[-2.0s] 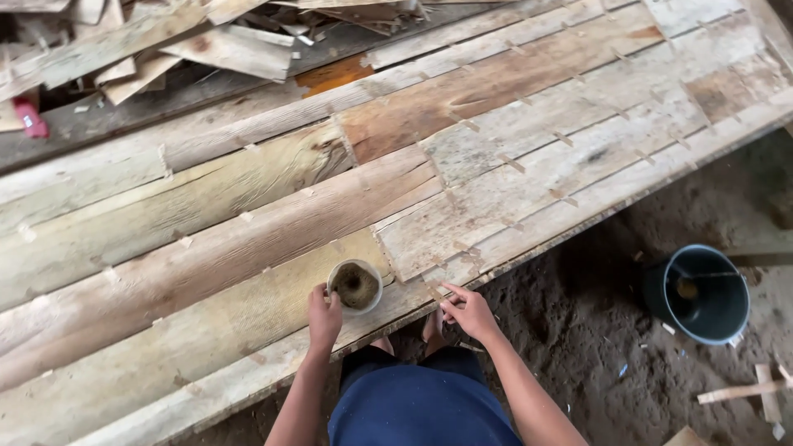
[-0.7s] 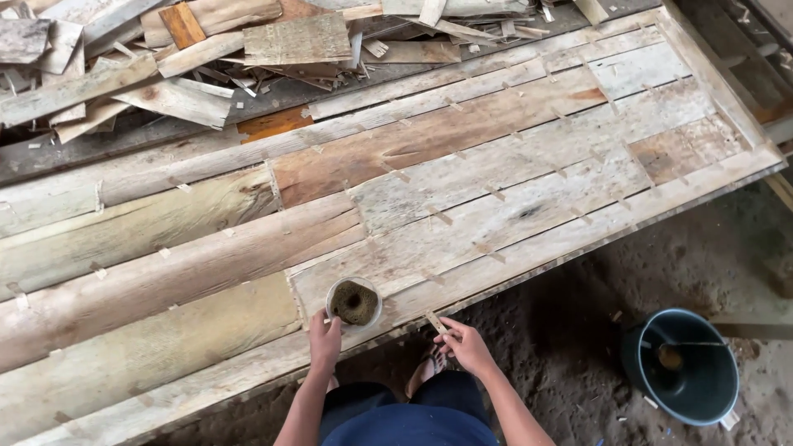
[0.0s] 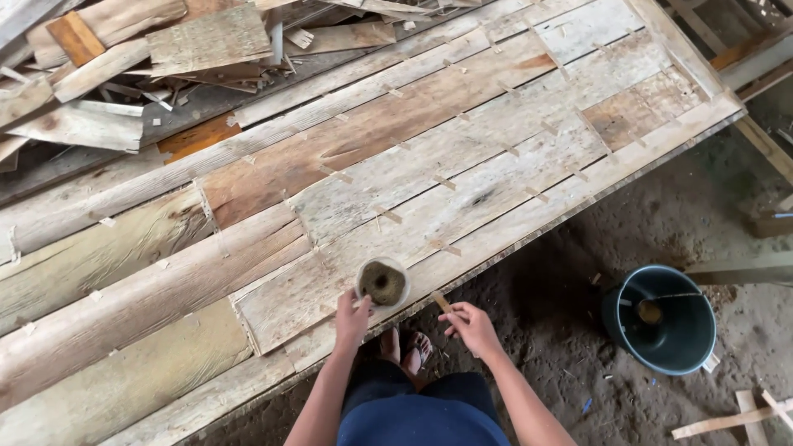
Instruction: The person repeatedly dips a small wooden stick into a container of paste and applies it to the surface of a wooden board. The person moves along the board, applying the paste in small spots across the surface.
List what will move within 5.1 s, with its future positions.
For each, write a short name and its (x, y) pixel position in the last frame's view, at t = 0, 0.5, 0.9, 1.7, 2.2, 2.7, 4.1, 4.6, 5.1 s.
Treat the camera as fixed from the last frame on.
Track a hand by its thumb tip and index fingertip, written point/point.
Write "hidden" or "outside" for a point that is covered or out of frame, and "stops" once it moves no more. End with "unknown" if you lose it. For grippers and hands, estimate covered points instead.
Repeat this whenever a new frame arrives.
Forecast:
round plastic cup of brown paste: (382, 284) (406, 250) stops
thin flat tan stick: (444, 304) (438, 271) (413, 251) (419, 257) (461, 261) (518, 236) stops
left hand: (369, 296)/(360, 291) (381, 258)/(376, 249) (397, 278)/(408, 241) (403, 274)/(402, 235) (408, 274)/(405, 234) (477, 265)/(482, 242) (488, 241)/(498, 224) stops
right hand: (450, 316)/(447, 309) (427, 257)/(429, 255) (417, 255)/(423, 250) (419, 259)/(425, 254) (454, 254)/(454, 247) (516, 229)/(516, 230) (514, 235)/(513, 235) (511, 226)/(509, 227) (505, 229)/(507, 230)

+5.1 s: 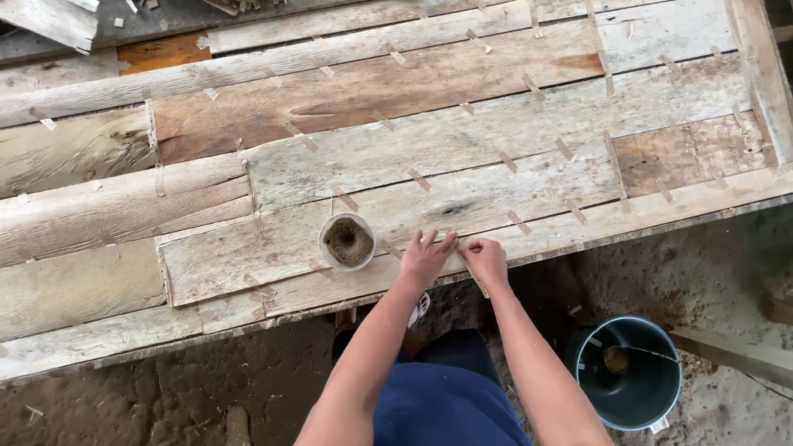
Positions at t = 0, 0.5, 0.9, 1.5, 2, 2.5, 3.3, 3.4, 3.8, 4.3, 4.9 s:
round plastic cup of brown paste: (348, 242) (348, 242) (348, 242) (348, 242) (348, 242) (348, 242) (348, 242) (348, 242) (348, 242) (342, 242) (315, 276)
thin flat tan stick: (470, 266) (473, 274) (473, 274) (460, 252) (478, 300) (463, 279) (423, 290) (414, 290) (398, 291) (433, 268) (420, 280)
left hand: (434, 259)/(451, 246) (444, 266)/(456, 250) (442, 263)/(459, 248) (442, 266)/(458, 249) (439, 271)/(461, 253) (467, 282)/(470, 262) (411, 283)/(409, 268) (402, 284)/(398, 267) (381, 285)/(380, 281) (330, 253)/(306, 242) (294, 294)/(291, 280)
right hand: (456, 250)/(460, 250) (457, 249)/(462, 250) (457, 252)/(461, 252) (460, 256)/(461, 252) (469, 271)/(488, 268) (466, 284)/(473, 271) (436, 300)/(432, 303) (429, 303)/(423, 299) (412, 302)/(416, 304) (436, 285)/(435, 283) (416, 289)/(418, 283)

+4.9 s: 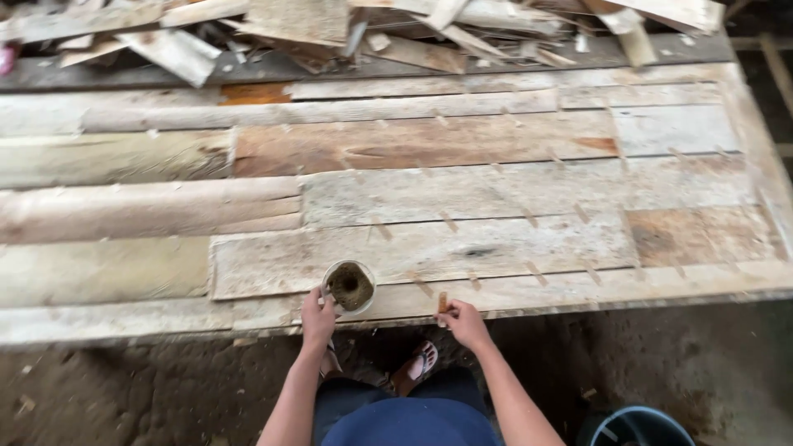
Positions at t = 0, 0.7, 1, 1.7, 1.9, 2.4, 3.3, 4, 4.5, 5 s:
round plastic cup of brown paste: (348, 287) (247, 312) (176, 323) (199, 321) (196, 322) (178, 275) (142, 232) stops
thin flat tan stick: (442, 307) (442, 304) (383, 317) (294, 314) (267, 279) (266, 279) (212, 254) (212, 254) (211, 249) (216, 234)
left hand: (328, 298)/(326, 287) (221, 330)/(219, 322) (151, 348)/(146, 340) (163, 341)/(171, 331) (158, 343)/(168, 331) (148, 291)/(151, 298) (203, 317)/(200, 291) (192, 310)/(191, 287) stops
right hand: (437, 315)/(439, 311) (425, 314)/(426, 311) (371, 329)/(374, 324) (277, 329)/(293, 330) (247, 303)/(272, 297) (251, 304)/(274, 296) (199, 280)/(218, 271) (199, 286)/(221, 267) (196, 279)/(215, 265) (202, 269)/(223, 256)

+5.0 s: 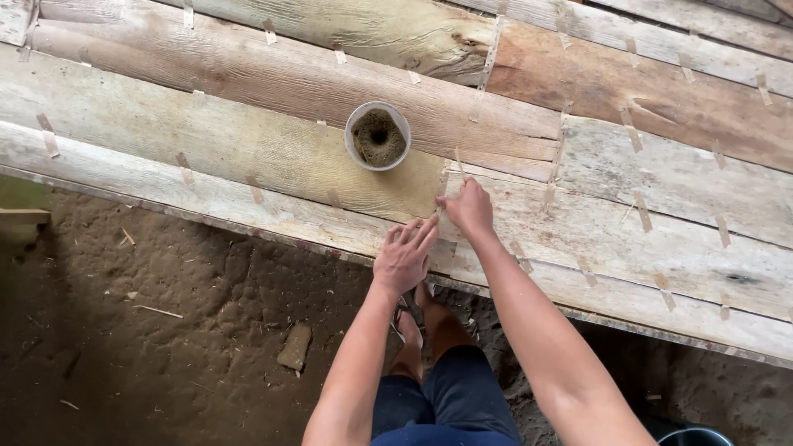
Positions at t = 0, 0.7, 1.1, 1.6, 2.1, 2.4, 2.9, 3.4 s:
thin flat tan stick: (460, 166) (461, 166) (460, 167) (460, 169) (488, 141) (482, 114) (473, 69) hidden
left hand: (423, 251)/(438, 227) (422, 255)/(435, 221) (421, 254)/(432, 218) (423, 250)/(432, 217) (427, 232)/(438, 209) (430, 229)/(436, 207) stops
right hand: (433, 204)/(456, 194) (432, 214)/(459, 200) (432, 216)/(459, 197) (432, 217)/(459, 200) (474, 147)/(474, 170) (471, 97)/(477, 84) (478, 73)/(482, 58) (474, 55)/(462, 62)

